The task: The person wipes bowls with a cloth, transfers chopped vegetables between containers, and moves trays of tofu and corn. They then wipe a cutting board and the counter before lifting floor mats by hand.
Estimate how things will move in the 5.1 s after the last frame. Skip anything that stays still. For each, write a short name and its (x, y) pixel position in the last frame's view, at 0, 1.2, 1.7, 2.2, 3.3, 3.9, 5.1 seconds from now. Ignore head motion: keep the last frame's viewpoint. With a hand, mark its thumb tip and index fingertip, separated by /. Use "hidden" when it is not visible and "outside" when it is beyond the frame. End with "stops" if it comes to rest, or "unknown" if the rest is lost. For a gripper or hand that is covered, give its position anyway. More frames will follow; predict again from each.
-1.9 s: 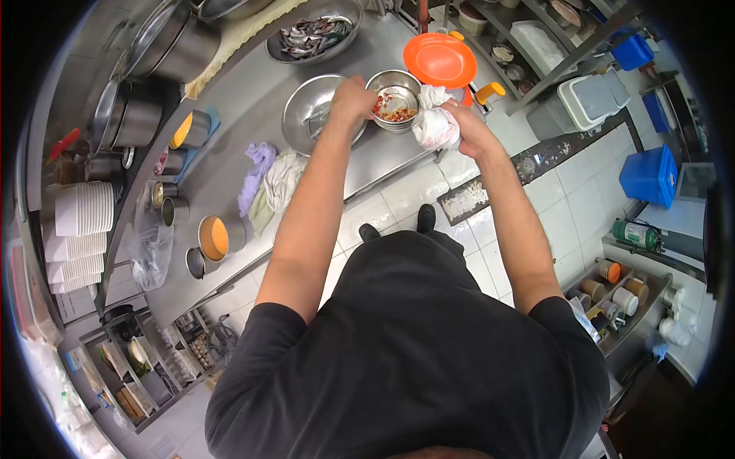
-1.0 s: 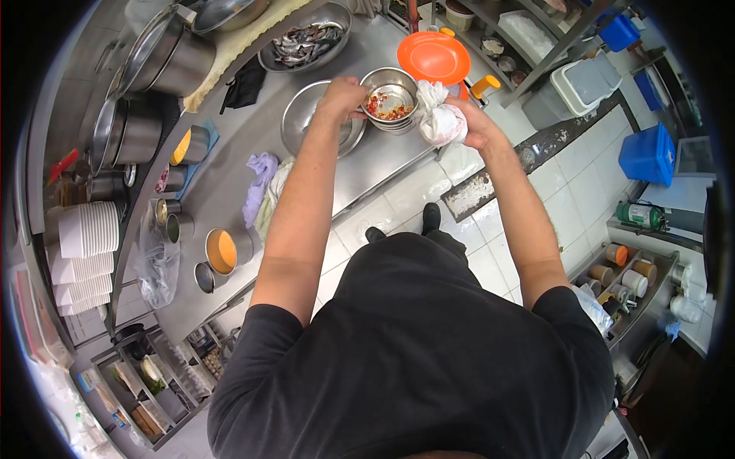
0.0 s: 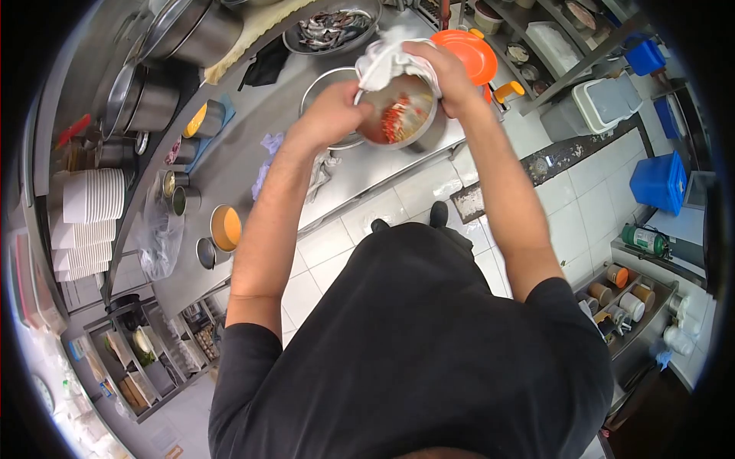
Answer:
white wiping cloth: (390, 60) (410, 26) (429, 59) (417, 52) (360, 158) (318, 163) (324, 174)
steel container of chopped red chili: (396, 109) (390, 75) (380, 72) (367, 64) (311, 110) (299, 174) (308, 153)
left hand: (370, 105)/(375, 93) (370, 50)/(364, 38) (353, 55)/(352, 47) (345, 65)/(332, 58) (290, 121)/(288, 111) (285, 167)/(279, 167) (286, 156)/(282, 161)
right hand: (407, 45)/(391, 52) (400, 42)/(392, 44) (397, 45)/(395, 46) (395, 67)/(404, 56) (360, 134)/(339, 140) (343, 171)/(320, 157) (326, 184)/(326, 169)

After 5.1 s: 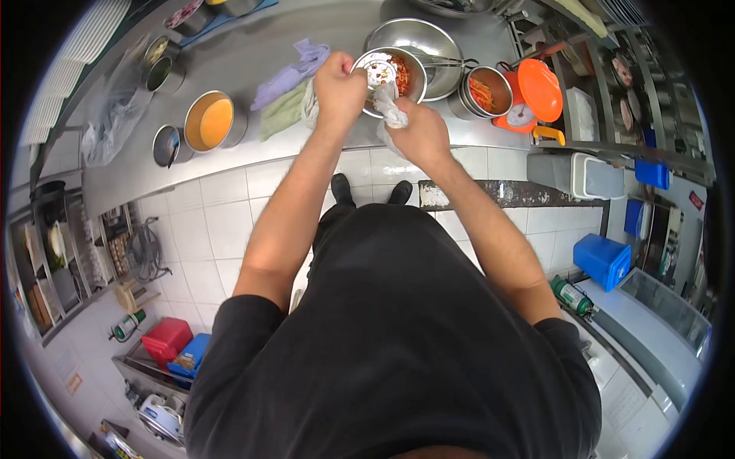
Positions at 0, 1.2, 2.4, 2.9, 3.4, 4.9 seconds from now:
white wiping cloth: (390, 112) (561, 230) (600, 230) (590, 225) (554, 218) (522, 132)
steel container of chopped red chili: (389, 83) (579, 195) (659, 85) hidden hidden hidden
left hand: (360, 71)/(352, 73) (574, 183)/(575, 178) (659, 80)/(658, 79) (660, 115)/(657, 112) (540, 102)/(536, 95) (474, 68)/(469, 68)
right hand: (389, 123)/(394, 109) (562, 230)/(561, 222) (602, 226)/(601, 226) (600, 221)/(594, 216) (570, 209)/(556, 200) (532, 123)/(525, 114)

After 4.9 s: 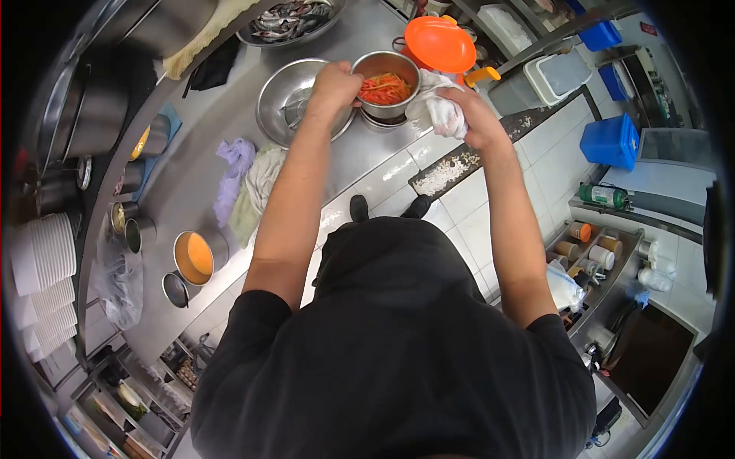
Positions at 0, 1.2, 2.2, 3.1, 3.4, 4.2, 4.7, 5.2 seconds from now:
white wiping cloth: (440, 107) (406, 159) (459, 159) (422, 121) (423, 131) (434, 115) (428, 86) (370, 68)
steel container of carrot strips: (385, 84) (375, 112) (193, 167) stops
steel container of tomato pieces: (385, 116) (385, 116) (385, 116) (390, 104) (390, 109) (392, 102) (396, 76) (409, 119)
left hand: (359, 78)/(355, 81) (353, 114)/(358, 117) (186, 180)/(185, 193) (366, 111)/(356, 104) (367, 112)/(360, 103) (365, 100)/(356, 106) (364, 89)/(368, 92) (357, 110)/(362, 117)
right hand: (443, 91)/(432, 87) (420, 108)/(396, 98) (476, 136)/(455, 135) (414, 106)/(414, 103) (417, 114)/(413, 112) (432, 102)/(419, 94) (422, 101)/(441, 78) (399, 68)/(371, 76)

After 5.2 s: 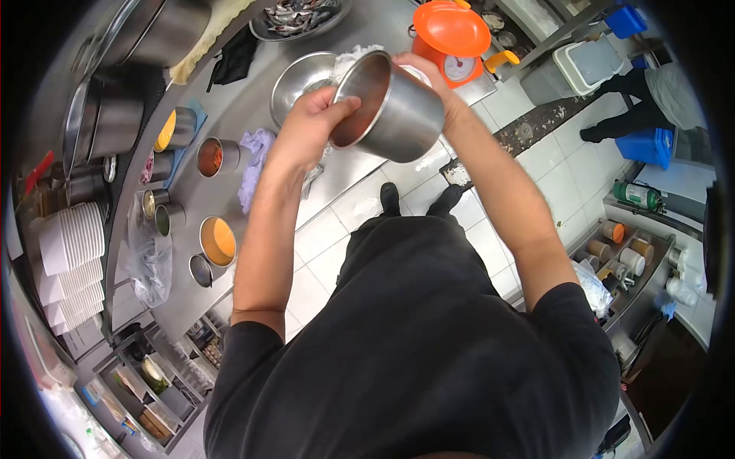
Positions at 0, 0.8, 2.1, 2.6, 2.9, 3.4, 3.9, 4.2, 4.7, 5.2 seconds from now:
white wiping cloth: (365, 57) (335, 109) (301, 189) (269, 226) (307, 235) (268, 221) (276, 238) (270, 225) (294, 235) (286, 238)
steel container of tomato pieces: (388, 107) (301, 147) (227, 209) (269, 240) (287, 234) (269, 229) (272, 237) (260, 216) (286, 224) (260, 192)
left hand: (353, 101)/(359, 107) (279, 165)/(284, 164) (225, 238)/(231, 231) (262, 265)/(261, 261) (279, 258)/(269, 268) (246, 255)/(243, 261) (243, 248)/(234, 251) (239, 244)/(234, 250) (258, 241)/(252, 244) (265, 219)/(257, 216)
right hand: (395, 55)/(368, 65) (326, 106)/(320, 99) (309, 196)/(295, 184) (301, 215)/(270, 222) (313, 235)/(305, 239) (281, 217)/(267, 226) (286, 235)/(279, 243) (282, 229)/(272, 230) (305, 231)/(293, 238) (304, 244)/(277, 233)

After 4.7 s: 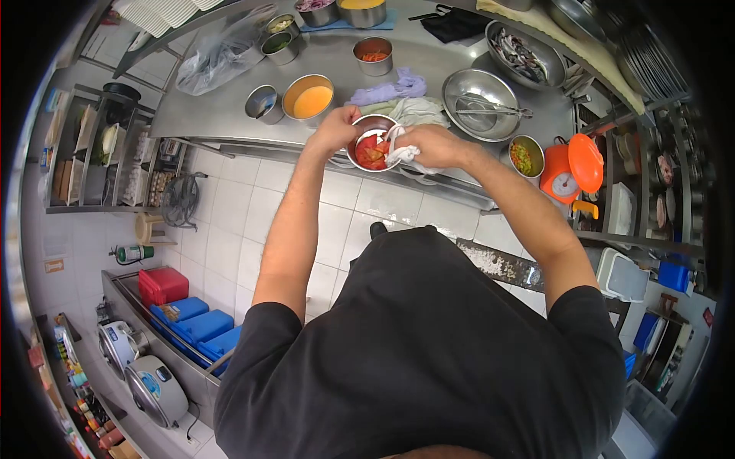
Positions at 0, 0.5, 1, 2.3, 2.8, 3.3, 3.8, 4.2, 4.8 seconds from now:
white wiping cloth: (401, 149) (402, 143) (465, 121) (543, 184) (583, 182) (581, 164) (545, 212) (533, 213) (538, 168)
steel container of tomato pieces: (374, 143) (380, 107) (399, 140) (426, 55) stops
steel container of chopped green peppers: (524, 157) (524, 157) (524, 157) (524, 157) (555, 165) (594, 204) (544, 179) (528, 168) (514, 175)
left hand: (359, 126)/(354, 122) (379, 121)/(376, 113) (408, 149)/(412, 133) (499, 141)/(502, 135) (552, 197)/(549, 188) (605, 233)/(601, 225) (553, 208)/(548, 204) (537, 198)/(534, 193) (519, 157)/(523, 151)
right hand: (411, 156)/(397, 151) (406, 161)/(401, 134) (463, 116)/(451, 105) (550, 170)/(549, 176) (574, 197)/(583, 184) (591, 175)/(583, 170) (559, 186)/(546, 180) (543, 184)/(528, 185) (543, 188)/(534, 169)

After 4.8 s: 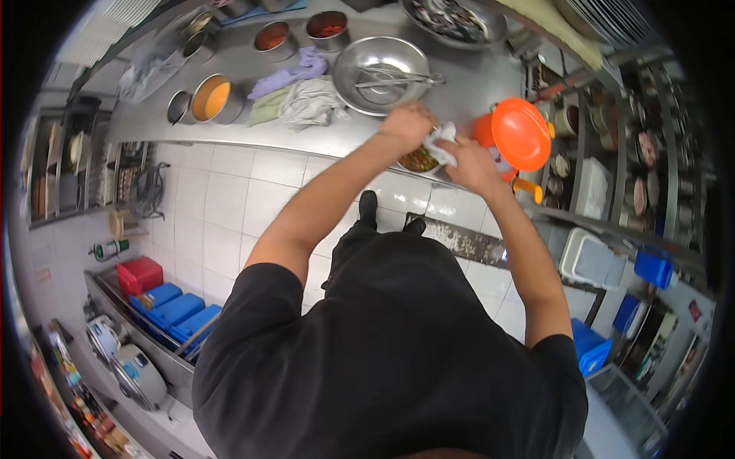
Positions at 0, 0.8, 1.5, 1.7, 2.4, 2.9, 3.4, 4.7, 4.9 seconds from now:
white wiping cloth: (442, 143) (429, 157) (414, 159) (399, 171) (296, 72) (285, 76) stops
steel container of carrot strips: (276, 40) (276, 40) (276, 40) (276, 40) (276, 40) (276, 40) (276, 40) (464, 140) (598, 248)
steel container of tomato pieces: (328, 31) (328, 31) (328, 31) (328, 31) (328, 31) (329, 28) (328, 37) (469, 211) (557, 289)
steel container of chopped green peppers: (419, 153) (414, 178) (399, 171) (387, 152) (288, 172) (267, 144) (255, 87) (289, 160) (444, 178)
left hand: (423, 131)/(431, 124) (411, 154)/(415, 143) (384, 164)/(378, 158) (368, 158)/(359, 156) (280, 176)/(268, 181) (258, 150)/(248, 156) (244, 94)/(235, 99) (261, 178)/(250, 167) (422, 179)/(414, 163)
right hand: (451, 167)/(440, 145) (442, 167)/(427, 163) (435, 180)/(419, 163) (405, 193)/(400, 175) (250, 60)/(257, 62) (308, 48)/(312, 41) (306, 25)/(289, 23) (522, 209)/(520, 197) (597, 295)/(602, 285)

